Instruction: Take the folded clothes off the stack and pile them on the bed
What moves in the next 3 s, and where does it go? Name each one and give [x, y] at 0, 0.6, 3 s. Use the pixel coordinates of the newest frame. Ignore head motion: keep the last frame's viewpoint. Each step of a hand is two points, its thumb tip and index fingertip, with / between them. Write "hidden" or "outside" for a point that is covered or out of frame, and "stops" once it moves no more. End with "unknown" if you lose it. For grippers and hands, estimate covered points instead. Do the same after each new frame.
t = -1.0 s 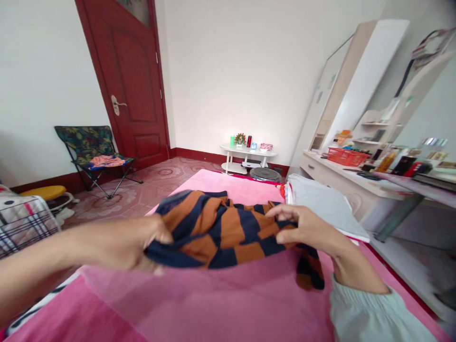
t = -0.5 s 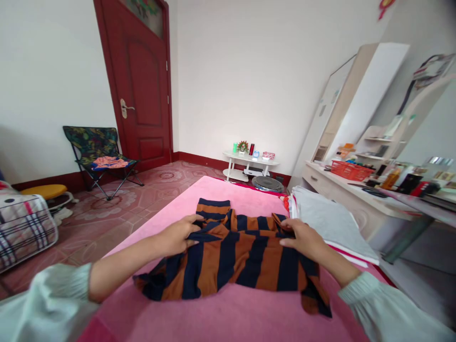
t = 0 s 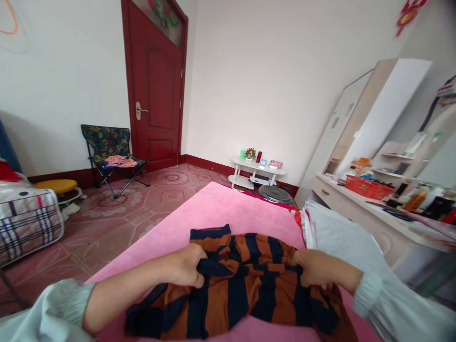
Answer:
orange and navy striped shirt: [242, 283] [203, 203] [219, 216]
light gray shirt: [342, 237] [342, 237] [272, 228]
right hand: [306, 280]/[295, 276] [252, 223]/[253, 210] [265, 269]/[261, 266]

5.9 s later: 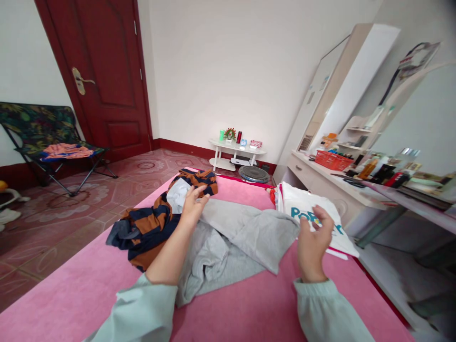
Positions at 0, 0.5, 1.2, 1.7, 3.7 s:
light gray shirt: [232, 239] [235, 240] [207, 198] [227, 241] [166, 209]
left hand: [207, 194]/[206, 189] [225, 244]/[217, 240] unknown
right hand: [301, 218]/[307, 210] [253, 239]/[252, 238] [311, 218]/[313, 214] [262, 260]/[263, 221] [318, 218]/[322, 224]

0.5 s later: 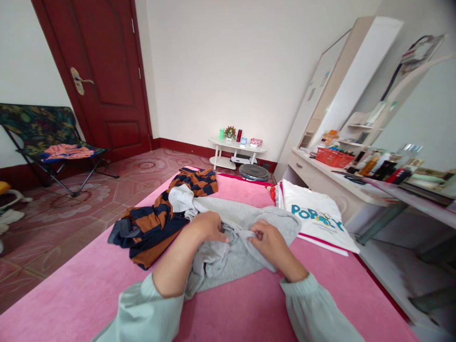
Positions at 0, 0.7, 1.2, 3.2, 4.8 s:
light gray shirt: [235, 237] [207, 196] [228, 238] [166, 207] [166, 207]
white shirt with teal lettering: [315, 217] [315, 217] [315, 217] [308, 213] [235, 257]
right hand: [254, 237]/[253, 236] [311, 215]/[313, 210] [263, 257]/[263, 219] [318, 215]/[322, 221] [260, 229]/[259, 231]

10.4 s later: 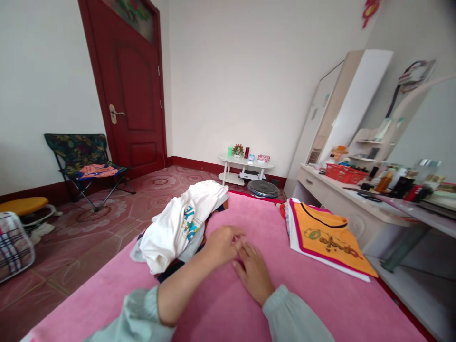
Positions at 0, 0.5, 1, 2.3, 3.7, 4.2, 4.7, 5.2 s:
orange shirt with black trim: [329, 237] [329, 237] [318, 227] [255, 251] [262, 274] [265, 253] [305, 279] [192, 202]
left hand: [239, 240]/[244, 232] [235, 246]/[240, 241] [235, 245]/[240, 241] [219, 218]/[220, 217] [264, 339]/[273, 283] [204, 252]/[211, 248] outside/[288, 304] [187, 204]/[188, 185]
right hand: [238, 262]/[234, 245] [286, 234]/[283, 225] [320, 230]/[319, 222] [315, 244]/[315, 240] [287, 271]/[279, 244] [328, 235]/[331, 232] [329, 256]/[343, 255] [251, 180]/[252, 173]

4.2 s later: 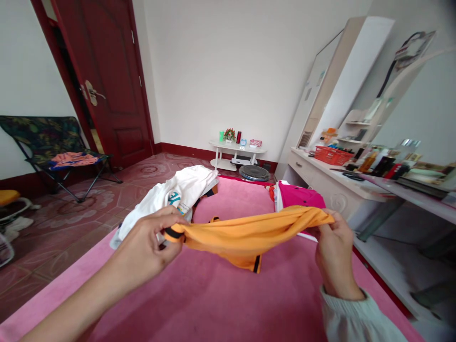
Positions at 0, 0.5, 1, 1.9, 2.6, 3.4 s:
orange shirt with black trim: [246, 235] [288, 261] [171, 186] [165, 204] stops
magenta shirt: [303, 198] [303, 198] [303, 198] [299, 209] [214, 243] [232, 280]
left hand: [182, 238]/[191, 233] [258, 329]/[271, 280] [162, 187]/[164, 167] [182, 225]/[188, 215] [207, 254]/[215, 232] outside
right hand: [313, 213]/[316, 210] [313, 235]/[328, 233] [236, 160]/[238, 152] [310, 203]/[313, 210] [234, 246]/[229, 233] [336, 268]/[346, 259]

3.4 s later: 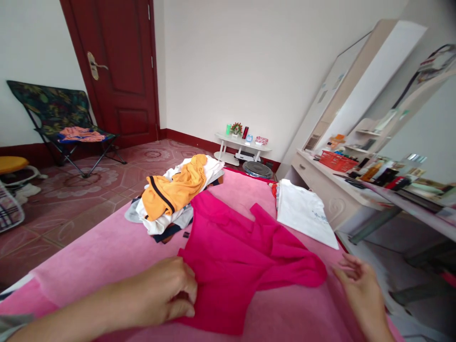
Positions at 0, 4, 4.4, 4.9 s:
magenta shirt: [239, 256] [195, 172] stops
white shirt with blue print: [305, 213] [299, 206] [268, 210] [247, 239]
left hand: [198, 304]/[195, 308] [179, 199]/[191, 188] [198, 196]/[200, 184] [218, 251]/[229, 234]
right hand: [330, 259]/[340, 253] [310, 200]/[312, 206] [259, 251]/[252, 239] [270, 235]/[266, 220]

